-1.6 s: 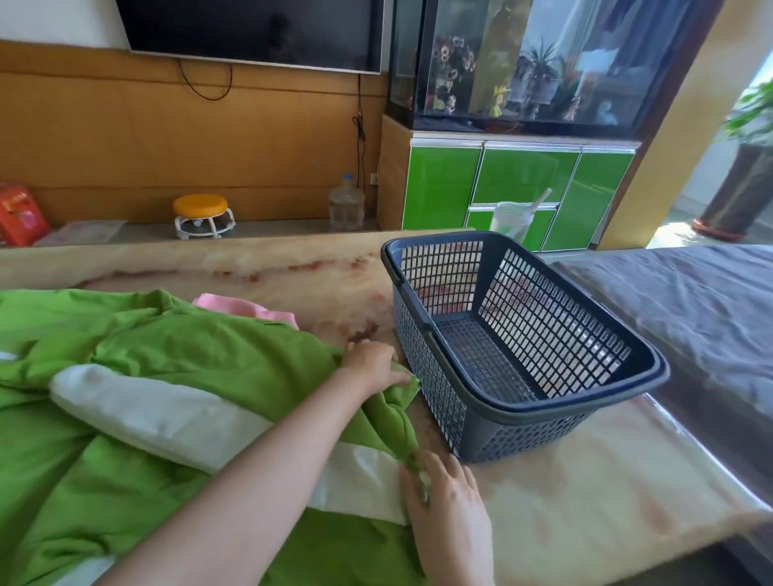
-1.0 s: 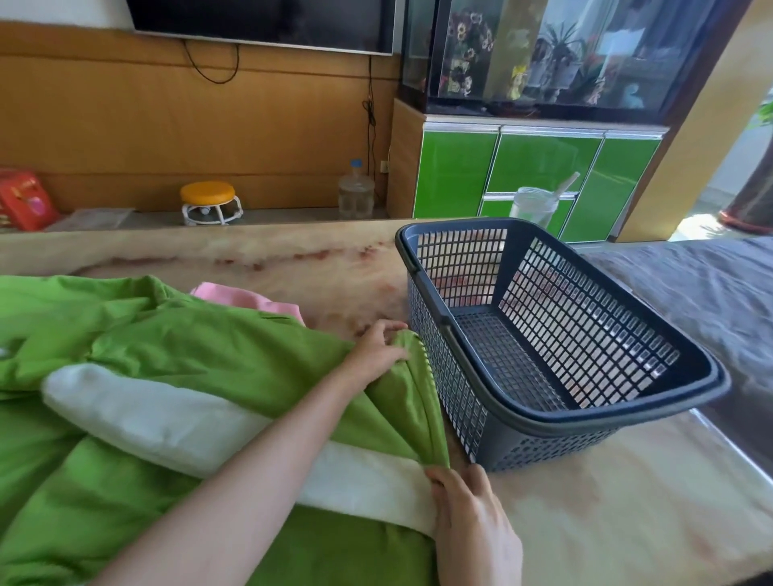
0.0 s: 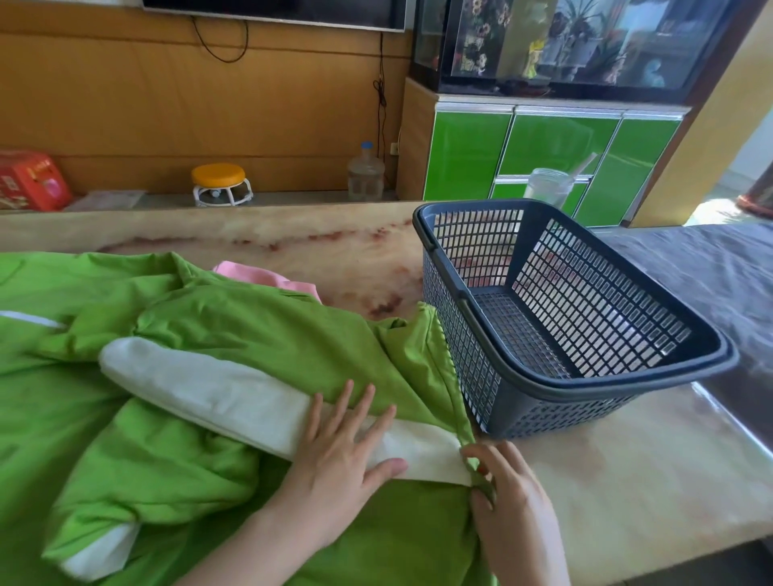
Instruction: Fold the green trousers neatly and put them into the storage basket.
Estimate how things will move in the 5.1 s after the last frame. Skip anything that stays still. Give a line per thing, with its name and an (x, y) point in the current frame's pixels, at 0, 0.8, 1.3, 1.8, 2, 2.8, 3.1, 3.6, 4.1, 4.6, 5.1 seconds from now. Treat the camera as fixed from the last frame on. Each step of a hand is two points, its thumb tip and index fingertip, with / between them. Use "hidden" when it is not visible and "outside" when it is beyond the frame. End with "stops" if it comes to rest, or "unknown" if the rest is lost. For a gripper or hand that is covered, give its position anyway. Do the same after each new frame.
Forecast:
green garment with white stripes: (199, 447) (180, 437) (167, 423) (153, 432) (130, 436) (126, 434) (114, 440) (109, 429) (39, 430) (125, 432) (161, 415)
left hand: (404, 448)/(387, 420) (343, 346)/(325, 301) (317, 326)/(302, 288) (196, 298)/(187, 267) (120, 316)/(74, 300) (96, 318)/(111, 302) (106, 351)/(112, 323) outside outside outside (18, 345)/(17, 332)
right hand: (473, 513)/(456, 455) (405, 329)/(395, 304) (409, 321)/(396, 293) (353, 345)/(374, 310) (265, 339)/(286, 298) (125, 361)/(161, 313) (83, 386)/(141, 336) outside/(20, 303) outside (72, 340)/(82, 335) (158, 310)/(148, 309)

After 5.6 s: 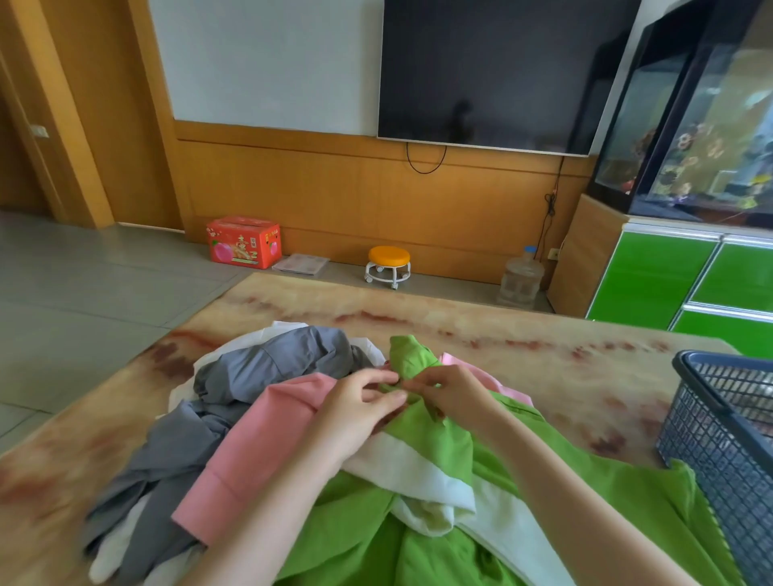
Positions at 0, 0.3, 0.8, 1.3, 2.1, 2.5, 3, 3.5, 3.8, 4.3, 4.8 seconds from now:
green garment with white stripes: (465, 514) (472, 522) (478, 520) (472, 530) (482, 544) (499, 564) (467, 542) (444, 535) (414, 506) (411, 494) (402, 488)
left hand: (406, 396)/(405, 379) (390, 419)/(385, 427) (387, 371)/(381, 373) (397, 357)/(396, 354) (570, 457)/(585, 404) (538, 503)/(572, 479) (385, 464)/(388, 415) (365, 484)/(370, 442) (283, 401)/(288, 397) (290, 405)/(306, 376) (298, 404)/(294, 385)
right hand: (403, 387)/(406, 396) (488, 415)/(487, 430) (474, 422)/(472, 431) (389, 428)/(403, 385) (591, 358)/(557, 377) (630, 518)/(619, 484) (459, 396)/(465, 373) (406, 351)/(420, 357) (371, 278)/(389, 289) (390, 329)/(394, 331) (371, 332)/(382, 340)

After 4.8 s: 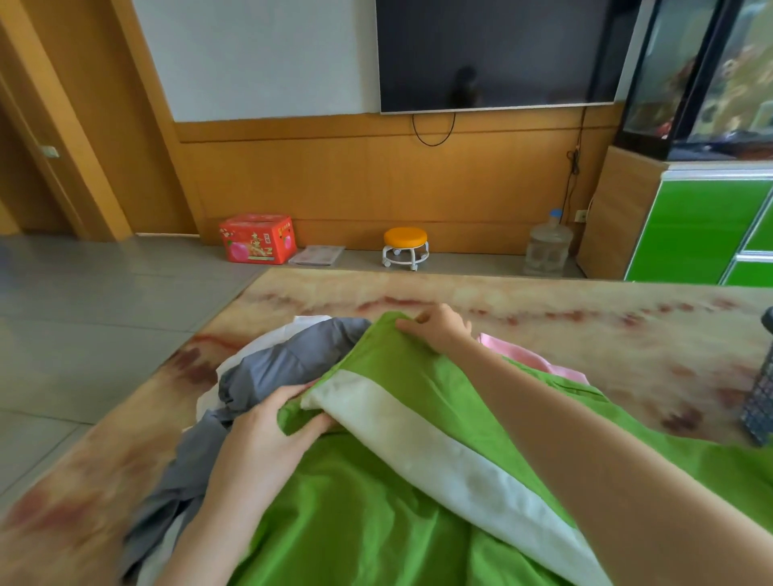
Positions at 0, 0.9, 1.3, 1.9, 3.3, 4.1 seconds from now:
green garment with white stripes: (453, 489) (488, 524) (498, 529) (506, 528) (518, 525) (629, 572)
left hand: (329, 407)/(323, 387) (465, 443)/(439, 398) (491, 459)/(438, 391) (530, 464)/(472, 376) (436, 427)/(433, 384) (659, 547)/(619, 495)
right hand: (399, 319)/(412, 327) (584, 424)/(590, 407) (634, 498)/(675, 504) (663, 474)/(665, 422) (414, 344)/(421, 337) (596, 433)/(609, 408)

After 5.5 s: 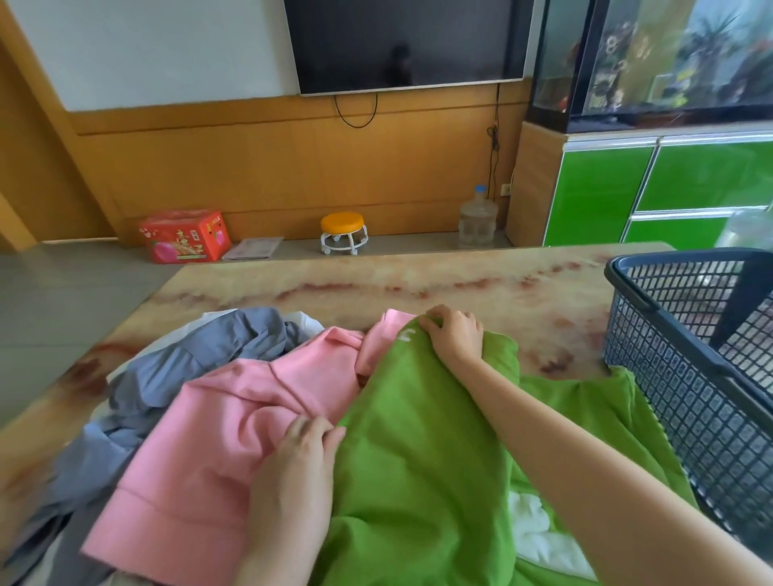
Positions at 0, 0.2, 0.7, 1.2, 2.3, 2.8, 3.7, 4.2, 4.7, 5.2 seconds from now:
green garment with white stripes: (465, 489) (473, 499) (480, 502) outside outside outside outside outside outside outside
left hand: (347, 429)/(339, 437) (394, 443)/(385, 417) (428, 515)/(402, 458) outside/(285, 569) outside outside outside outside outside outside
right hand: (423, 317)/(430, 310) (412, 336)/(427, 309) (432, 395)/(448, 354) (397, 511)/(401, 453) outside outside (348, 550)/(318, 515) (331, 455)/(332, 444) outside outside

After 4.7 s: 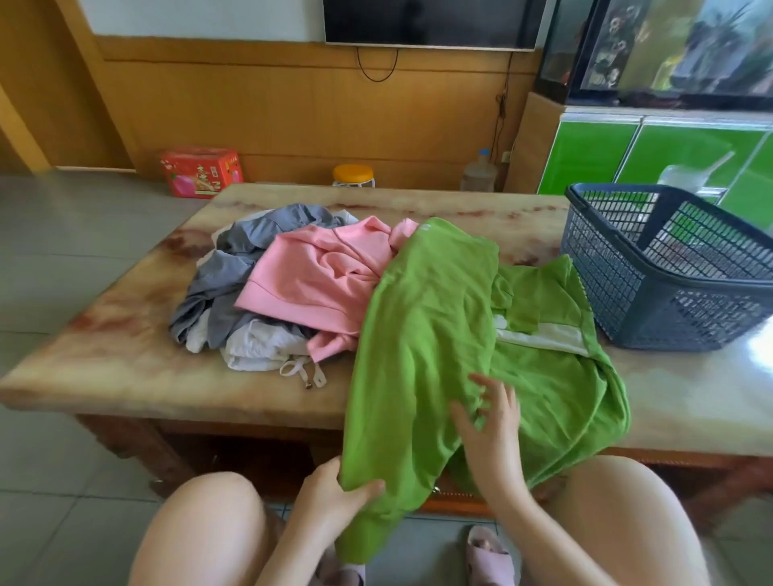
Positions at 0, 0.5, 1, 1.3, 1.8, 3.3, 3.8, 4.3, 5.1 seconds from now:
green garment with white stripes: (465, 369) (466, 380) (465, 386) (465, 385) (462, 384) (474, 363) (475, 354) (470, 344) (430, 334)
left hand: (388, 485)/(373, 471) (386, 499)/(366, 474) (375, 498)/(366, 499) (357, 478)/(358, 492) (359, 487)/(341, 492) (520, 336)/(511, 302) (501, 323)/(487, 290) (596, 293)/(552, 283) (445, 228)/(434, 219)
right hand: (450, 409)/(466, 380) (427, 497)/(429, 486) (434, 496)/(446, 499) (428, 515)/(433, 502) (436, 522)/(448, 511) (581, 331)/(598, 349) (576, 339)/(589, 338) (541, 331)/(545, 322) (432, 298)/(443, 265)

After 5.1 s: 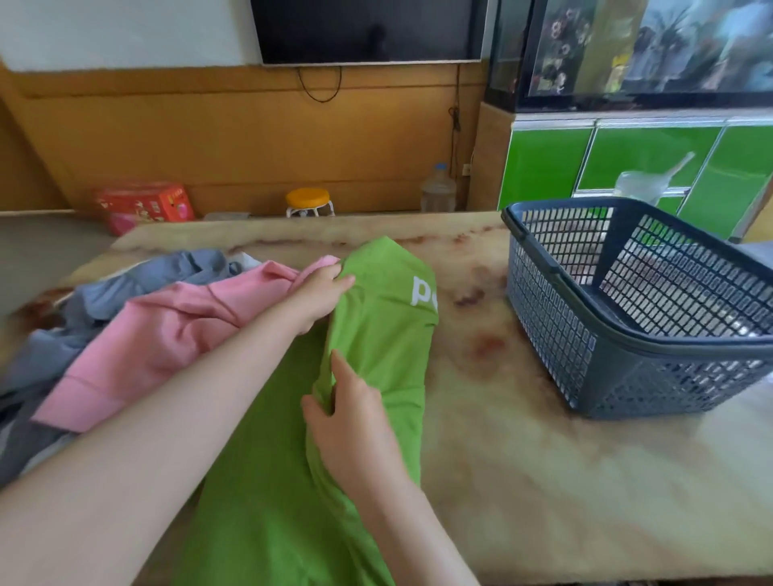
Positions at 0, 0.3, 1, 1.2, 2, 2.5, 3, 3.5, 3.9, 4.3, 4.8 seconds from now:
green garment with white stripes: (326, 429) (324, 413) (325, 417) (327, 413) (357, 392) (358, 394) (327, 454) (304, 493) (265, 548) (290, 510) (309, 491)
left hand: (353, 274)/(344, 260) (341, 278)/(343, 266) (357, 302)/(359, 266) (356, 288)/(362, 264) (442, 266)/(433, 268) (433, 271)/(430, 273) (351, 367)/(351, 341) (342, 553)/(347, 502) outside outside outside
right hand: (307, 391)/(330, 336) (288, 394)/(306, 335) (271, 408)/(292, 351) (340, 376)/(329, 363) (404, 407)/(416, 410) (402, 406)/(418, 433) (394, 476)/(412, 493) outside outside outside outside

